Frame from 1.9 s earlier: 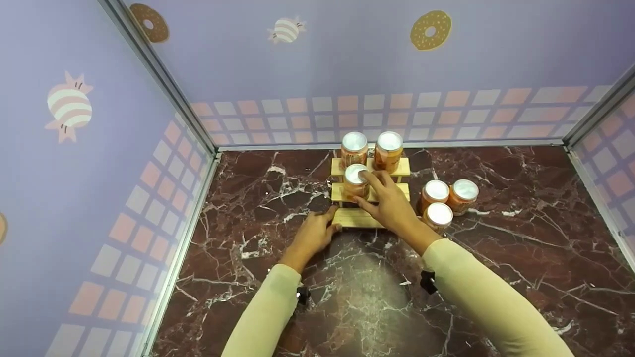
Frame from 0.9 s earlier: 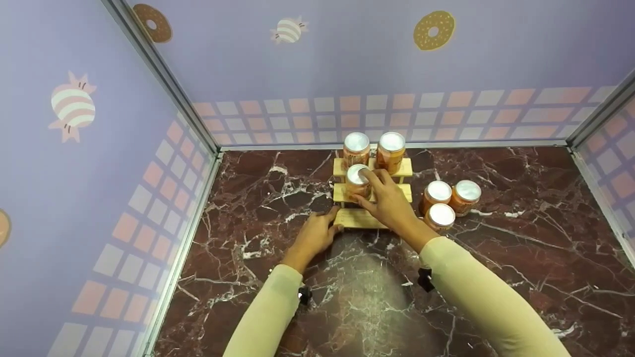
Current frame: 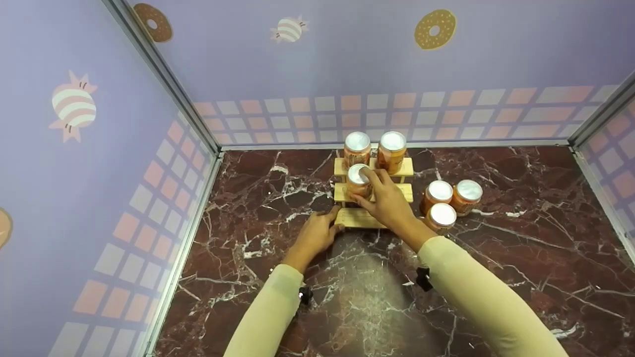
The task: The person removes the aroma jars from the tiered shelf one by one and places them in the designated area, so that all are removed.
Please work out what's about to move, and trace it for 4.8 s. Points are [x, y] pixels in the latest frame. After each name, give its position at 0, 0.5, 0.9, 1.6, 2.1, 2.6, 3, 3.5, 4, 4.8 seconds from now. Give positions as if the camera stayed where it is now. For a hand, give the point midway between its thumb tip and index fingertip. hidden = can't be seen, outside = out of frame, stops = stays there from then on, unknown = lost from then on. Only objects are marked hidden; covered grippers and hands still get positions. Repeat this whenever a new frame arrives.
orange aroma jar with white lid: [358, 181] [358, 182] [359, 182] [365, 182] [369, 182] [375, 183] [382, 183] [398, 182] [415, 182] [442, 183]
right hand: [353, 179] [353, 179] [353, 180] [359, 181] [363, 181] [369, 182] [378, 182] [392, 182] [410, 183] [436, 184]

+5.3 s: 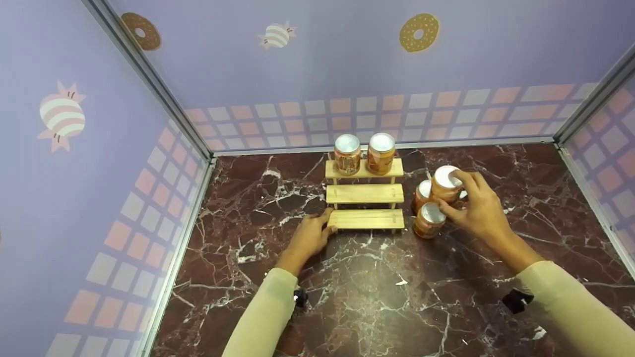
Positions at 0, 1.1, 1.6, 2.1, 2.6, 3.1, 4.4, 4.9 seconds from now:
orange aroma jar with white lid: [446, 184] [467, 197] [467, 206] [463, 213] [460, 214] stops
right hand: [442, 185] [460, 199] [461, 207] [458, 215] stops

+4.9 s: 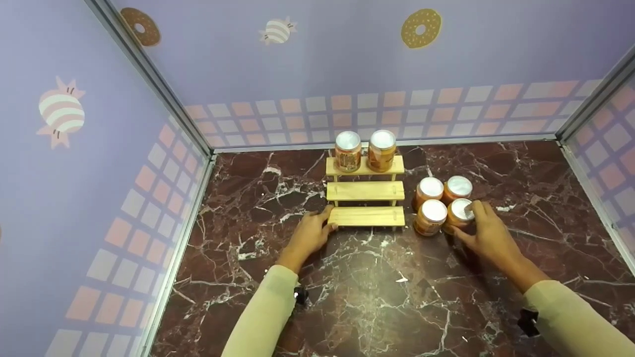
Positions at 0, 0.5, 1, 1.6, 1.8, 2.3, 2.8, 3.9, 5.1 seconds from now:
right hand: [456, 216] [458, 210] [456, 191] [422, 171] [410, 167] [395, 157] [385, 151] [375, 149] [379, 147]

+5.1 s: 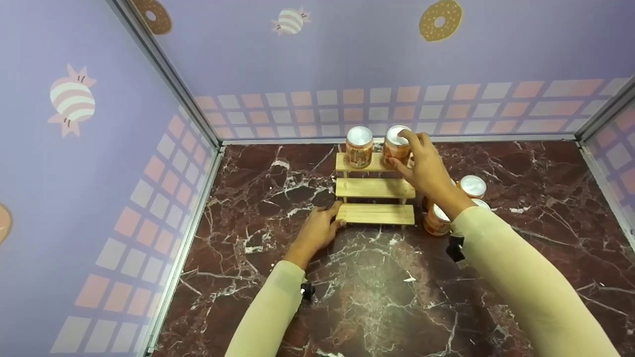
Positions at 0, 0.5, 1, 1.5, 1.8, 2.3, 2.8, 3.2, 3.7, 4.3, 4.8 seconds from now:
orange aroma jar with white lid: [397, 146] [407, 146] [420, 154] [430, 162] [434, 168] [441, 176] [448, 184] [452, 189] [455, 197] [457, 205] [458, 211]
right hand: [392, 144] [401, 146] [415, 153] [424, 162] [429, 169] [437, 177] [443, 184] [447, 191] [451, 198] [453, 206] [454, 213]

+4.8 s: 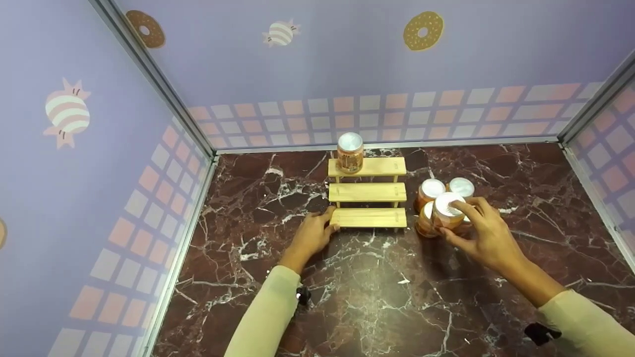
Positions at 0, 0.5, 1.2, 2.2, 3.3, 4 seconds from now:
orange aroma jar with white lid: [447, 212] [448, 218] [448, 224] [440, 241] stops
right hand: [443, 214] [444, 219] [443, 226] [437, 242] stops

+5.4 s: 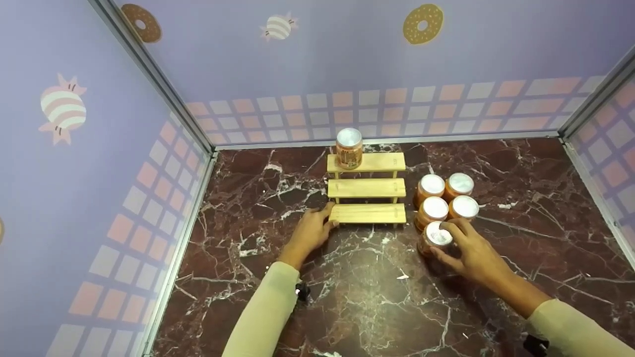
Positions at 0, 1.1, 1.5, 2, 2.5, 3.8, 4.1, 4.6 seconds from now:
right hand: [431, 234] [418, 201] [406, 188] [386, 177] [370, 168] [349, 152] [347, 149] [345, 148]

